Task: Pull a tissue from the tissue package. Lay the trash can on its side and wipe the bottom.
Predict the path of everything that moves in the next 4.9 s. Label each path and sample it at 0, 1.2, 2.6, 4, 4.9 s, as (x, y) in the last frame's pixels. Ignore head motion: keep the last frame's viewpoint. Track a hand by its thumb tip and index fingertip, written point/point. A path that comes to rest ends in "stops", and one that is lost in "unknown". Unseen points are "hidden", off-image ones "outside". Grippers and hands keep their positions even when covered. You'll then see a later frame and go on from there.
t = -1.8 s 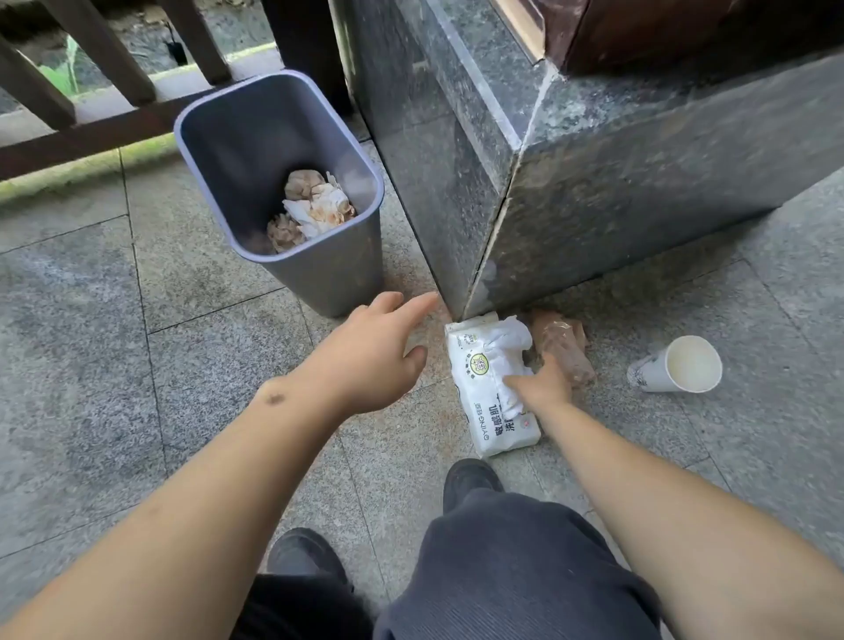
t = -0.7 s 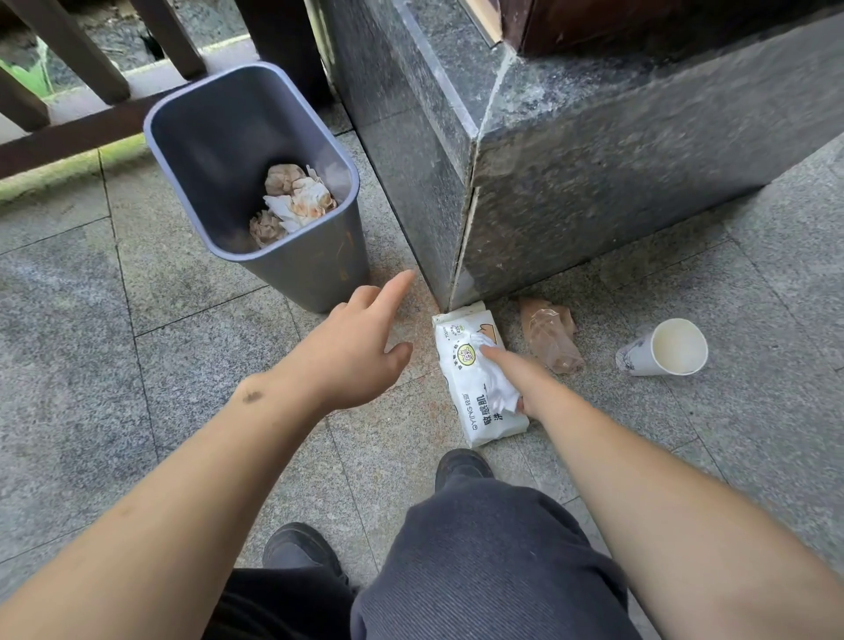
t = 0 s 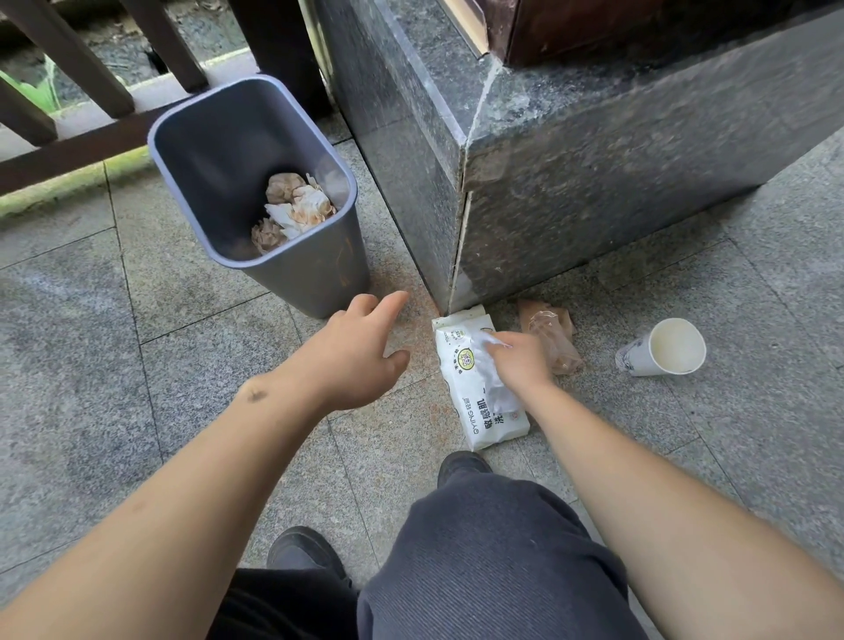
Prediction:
gray plastic trash can: (265, 197) (265, 197) (251, 226) (254, 349) (252, 339)
white tissue: (492, 368) (452, 324) (403, 223) (338, 264) (365, 244)
left hand: (409, 347)/(405, 283) (377, 322)/(372, 279) (285, 219)/(305, 137) (213, 277)/(187, 206) (209, 263)/(167, 193)
right hand: (492, 346)/(479, 346) (457, 300)/(475, 305) (385, 166)/(411, 173) (367, 217)/(343, 219) (364, 244)/(364, 232)

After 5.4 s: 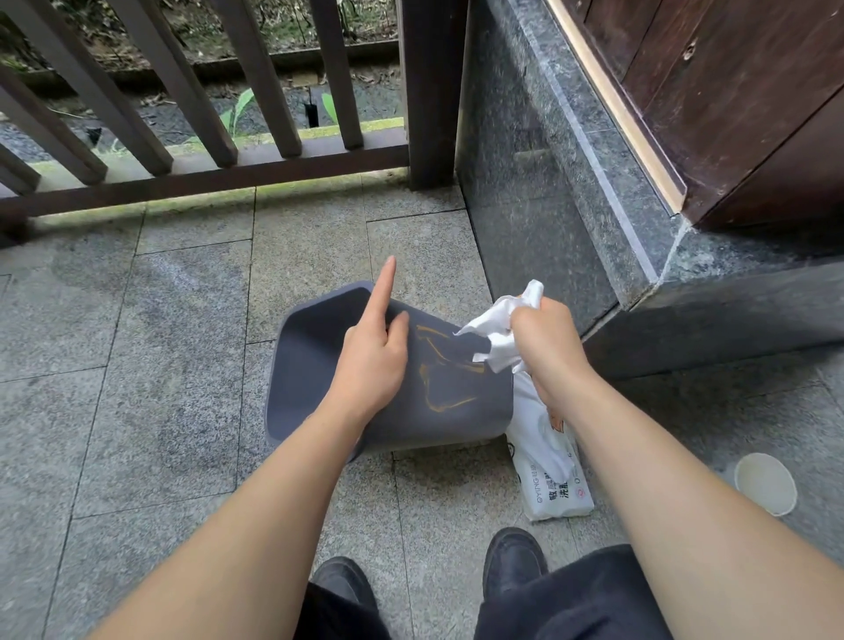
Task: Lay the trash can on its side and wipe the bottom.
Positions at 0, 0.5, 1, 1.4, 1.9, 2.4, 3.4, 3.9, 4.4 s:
gray plastic trash can: (388, 375) (390, 372) (391, 374) (390, 374) (386, 372) (379, 375) (381, 369) (369, 372) (375, 366)
white tissue: (502, 329) (493, 327) (492, 338) (511, 344) (487, 350) (460, 336) (479, 329) (448, 320) (404, 280)
left hand: (402, 309)/(393, 249) (410, 310)/(401, 252) (407, 305)/(396, 251) (405, 307)/(395, 253) (394, 306)/(383, 257) (378, 300)/(356, 255) (364, 288)/(366, 261) (327, 289)/(329, 264) (338, 277)/(343, 254)
right hand: (519, 318)/(501, 316) (512, 296)/(468, 302) (481, 316)/(482, 322) (519, 339)/(513, 337) (486, 375)/(489, 338) (463, 360)/(450, 323) (467, 332)/(454, 327) (434, 331)/(426, 311) (407, 308)/(381, 284)

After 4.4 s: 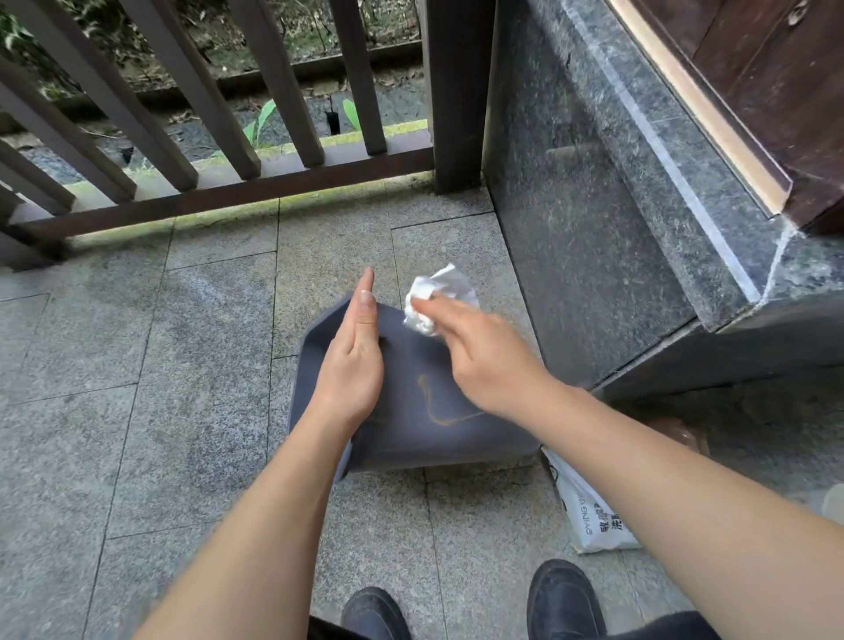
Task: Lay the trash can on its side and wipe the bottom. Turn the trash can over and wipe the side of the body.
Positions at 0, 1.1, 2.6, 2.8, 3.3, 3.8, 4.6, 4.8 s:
gray plastic trash can: (409, 393) (399, 389) (395, 400) (386, 405) (416, 413) (400, 415) (413, 427) (413, 435)
white tissue: (439, 297) (406, 330) (460, 338) (520, 369) (504, 303) (518, 401) (403, 387) (431, 400)
left hand: (367, 297)/(371, 270) (343, 293)/(331, 273) (307, 304)/(320, 304) (291, 317)/(314, 327) (362, 335)/(339, 283) (394, 363)/(413, 315) (360, 362)/(366, 321) (351, 366)/(355, 327)
right hand: (444, 328)/(414, 302) (405, 368)/(376, 330) (463, 366)/(439, 343) (527, 370)/(517, 380) (520, 297)/(493, 284) (523, 386)/(518, 373) (376, 416)/(358, 398) (429, 424)/(417, 394)

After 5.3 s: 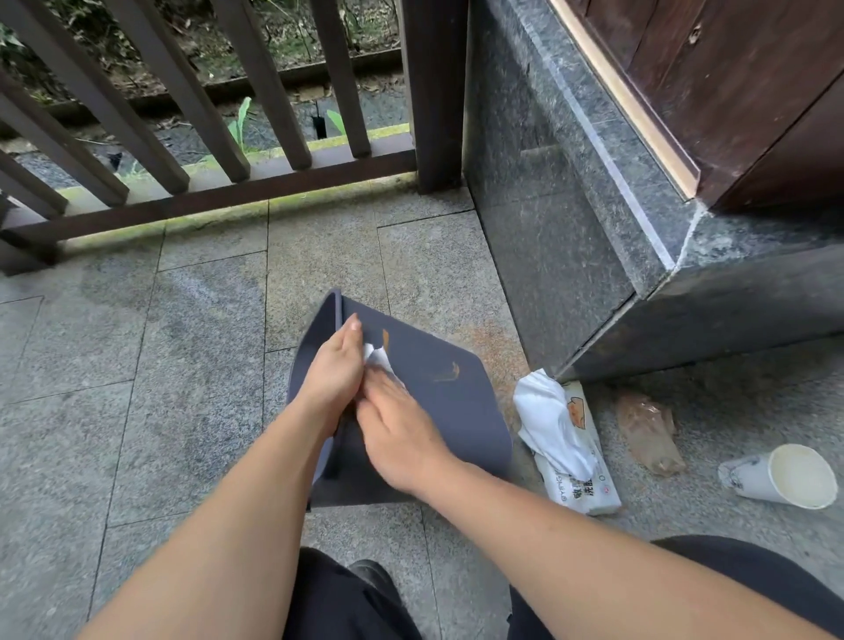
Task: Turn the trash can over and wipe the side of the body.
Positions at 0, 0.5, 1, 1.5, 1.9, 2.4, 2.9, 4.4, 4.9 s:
gray plastic trash can: (393, 406) (396, 408) (398, 406) (396, 395) (390, 394) (383, 398) (388, 392) (391, 386) (398, 416)
white tissue: (378, 360) (485, 381) (423, 408) (484, 416) (429, 327) (412, 383) (417, 340) (462, 436) (416, 386)
left hand: (360, 323)/(360, 315) (369, 340)/(350, 299) (364, 345)/(350, 298) (395, 344)/(393, 294) (401, 335)/(397, 295) (359, 340)/(364, 301) (376, 324)/(375, 292) (384, 326)/(389, 292) (329, 332)/(326, 310)
right hand: (358, 395)/(348, 356) (480, 391)/(477, 373) (394, 448)/(408, 397) (459, 409)/(478, 397) (420, 325)/(416, 309) (404, 404)/(408, 370) (400, 351)/(396, 323) (444, 455)/(452, 416) (411, 409)/(409, 375)

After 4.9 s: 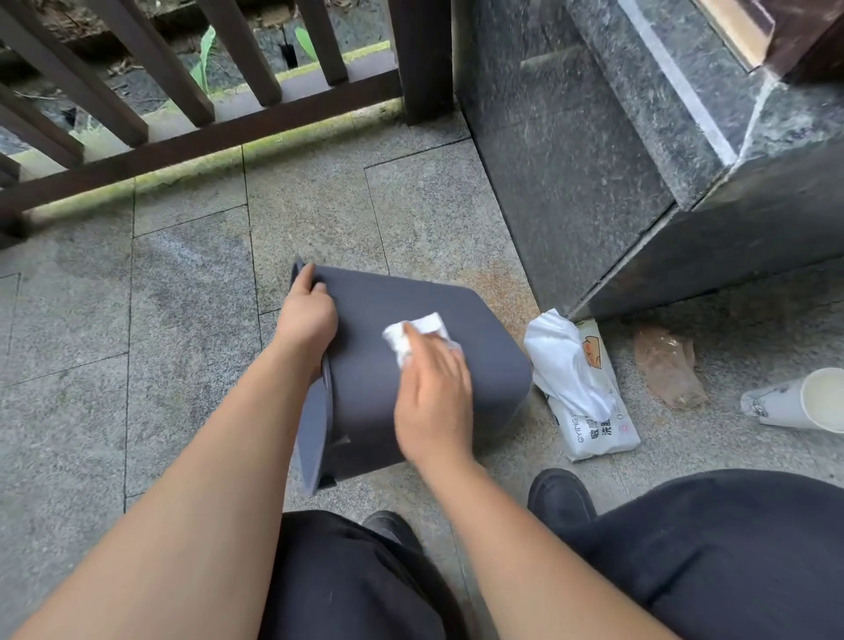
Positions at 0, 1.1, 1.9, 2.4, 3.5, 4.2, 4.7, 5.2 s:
gray plastic trash can: (402, 369) (407, 382) (406, 360) (376, 336) (374, 293) (359, 327) (399, 321) (402, 311)
white tissue: (418, 337) (493, 253) (466, 256) (458, 313) (478, 307) (471, 293) (504, 272) (391, 255)
left hand: (318, 285)/(313, 261) (381, 266)/(351, 222) (381, 245)/(385, 213) (338, 234)/(334, 205) (334, 243)/(358, 176) (317, 241)/(265, 195) (340, 234)/(310, 212) (341, 219)/(322, 203)
right hand: (415, 361)/(409, 325) (502, 233)/(469, 231) (490, 259)/(454, 245) (490, 303)/(458, 300) (512, 287)/(461, 263) (508, 286)/(459, 261) (524, 293)/(502, 275) (378, 336)/(359, 251)

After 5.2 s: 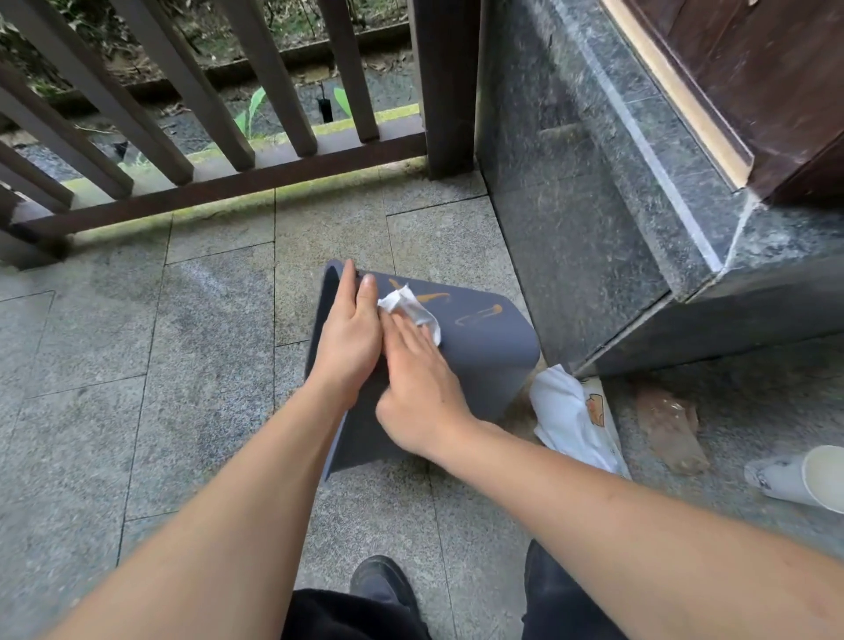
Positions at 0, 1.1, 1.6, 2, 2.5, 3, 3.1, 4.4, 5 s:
gray plastic trash can: (415, 363) (423, 361) (417, 372) (429, 360) (430, 365) (426, 368) (424, 368) (429, 356) (407, 383)
white tissue: (410, 313) (531, 332) (425, 309) (466, 296) (509, 319) (466, 302) (421, 300) (541, 334) (409, 338)
left hand: (367, 277)/(350, 259) (377, 301)/(357, 258) (368, 280)/(346, 253) (401, 306)/(390, 252) (391, 276)/(377, 249) (375, 273)/(368, 255) (365, 270)/(363, 255) (414, 299)/(405, 245) (325, 312)/(302, 285)
right hand: (393, 388)/(381, 307) (525, 343)/(510, 332) (420, 333)/(400, 305) (453, 314)/(436, 291) (489, 325)/(489, 305) (447, 318)/(442, 292) (407, 331)/(395, 300) (530, 340)/(527, 326) (414, 366)/(398, 331)

